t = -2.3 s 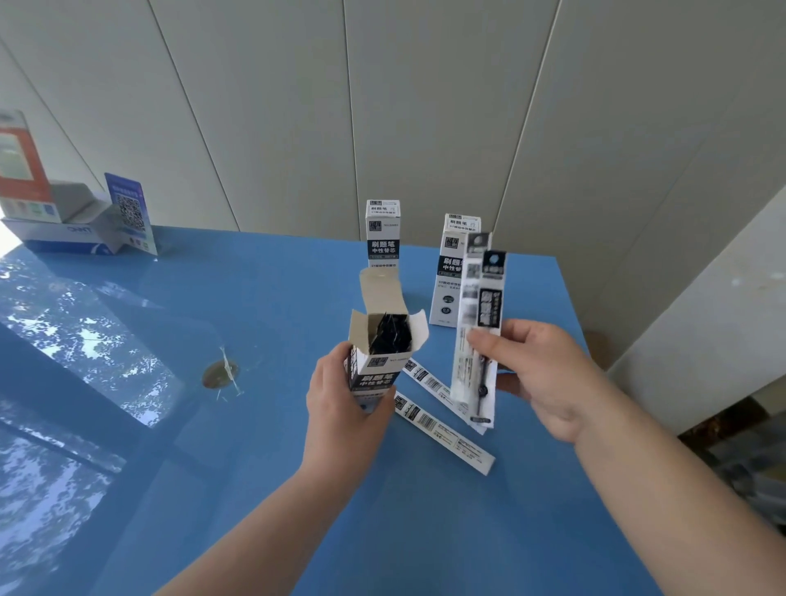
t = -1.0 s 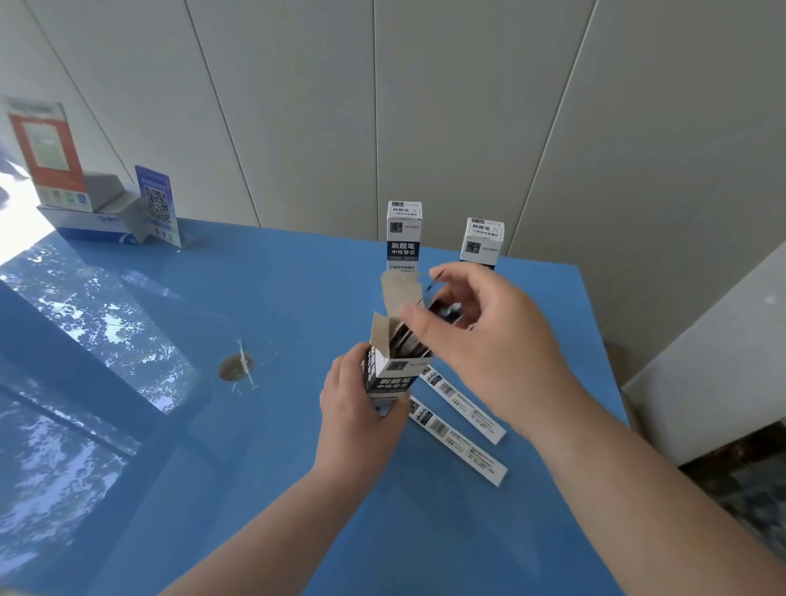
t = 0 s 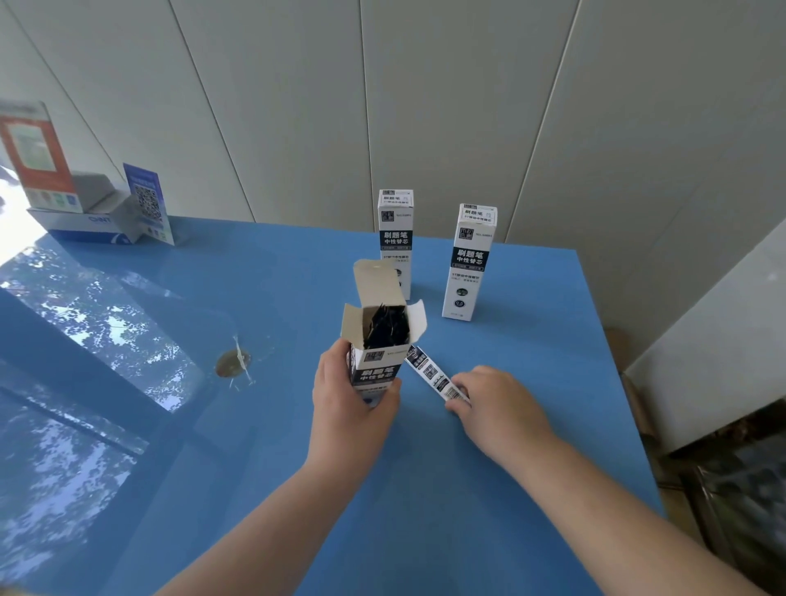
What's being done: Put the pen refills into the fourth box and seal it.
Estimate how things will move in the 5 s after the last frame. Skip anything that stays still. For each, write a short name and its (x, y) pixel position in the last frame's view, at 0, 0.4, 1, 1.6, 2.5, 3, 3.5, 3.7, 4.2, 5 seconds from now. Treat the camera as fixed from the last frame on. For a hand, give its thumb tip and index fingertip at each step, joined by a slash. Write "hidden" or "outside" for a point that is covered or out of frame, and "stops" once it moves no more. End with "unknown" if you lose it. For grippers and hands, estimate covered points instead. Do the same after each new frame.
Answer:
pair of packaged pen refills: (450, 391) (455, 391) (474, 399) (507, 262) (485, 280) (436, 282) (402, 301) (396, 301) (394, 320) hidden
left hand: (395, 382)/(373, 352) (396, 383)/(377, 346) (398, 383)/(379, 343) (399, 386)/(379, 357) (407, 384)/(380, 337) (407, 386)/(384, 342) (406, 379)/(374, 340) (405, 380)/(372, 339) (405, 383)/(378, 341) (414, 386)/(373, 344)
right hand: (446, 395)/(455, 400) (463, 392)/(464, 397) (472, 395)/(485, 406) (486, 268)/(482, 269) (441, 296)/(435, 302) (407, 305)/(428, 333) (392, 317)/(421, 337) (387, 311)/(392, 296) (379, 330)/(393, 329) (379, 336)/(381, 334)

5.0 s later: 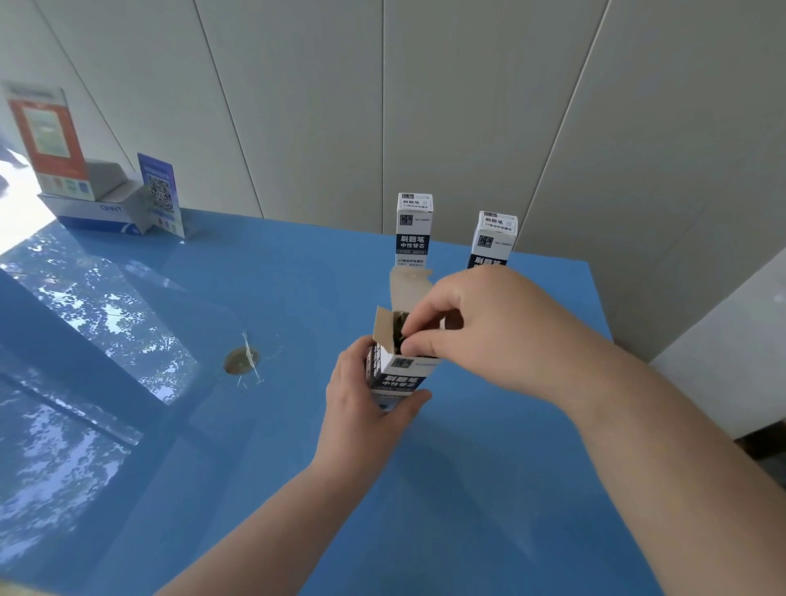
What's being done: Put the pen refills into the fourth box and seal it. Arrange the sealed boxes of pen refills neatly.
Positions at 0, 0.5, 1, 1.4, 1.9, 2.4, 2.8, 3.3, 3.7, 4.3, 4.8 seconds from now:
white and black pen refill box: (399, 370) (407, 372) (442, 379) (448, 378) (444, 377) (489, 343) (545, 293) (530, 276) (529, 274) (520, 276) (509, 287)
white and black pen refill box: (414, 241) (414, 241) (414, 241) (414, 241) (414, 241) (414, 241) (414, 241) (428, 240) (452, 250) (453, 249) (435, 262)
left hand: (429, 393)/(390, 349) (414, 384)/(383, 317) (426, 352)/(445, 329) (433, 351)/(436, 318) (430, 355)/(440, 342) (432, 339)/(408, 275) (409, 284)/(377, 231) (414, 276)/(423, 241) (438, 286)/(448, 252) (440, 289)/(453, 252) (425, 303)/(441, 263)
right hand: (401, 342)/(404, 340) (416, 361)/(426, 327) (460, 355)/(463, 341) (471, 355)/(477, 324) (463, 359)/(457, 338) (495, 353)/(501, 310) (546, 299)/(554, 261) (533, 285)/(538, 245) (531, 285)/(536, 246) (520, 284)/(525, 246) (511, 298)/(511, 259)

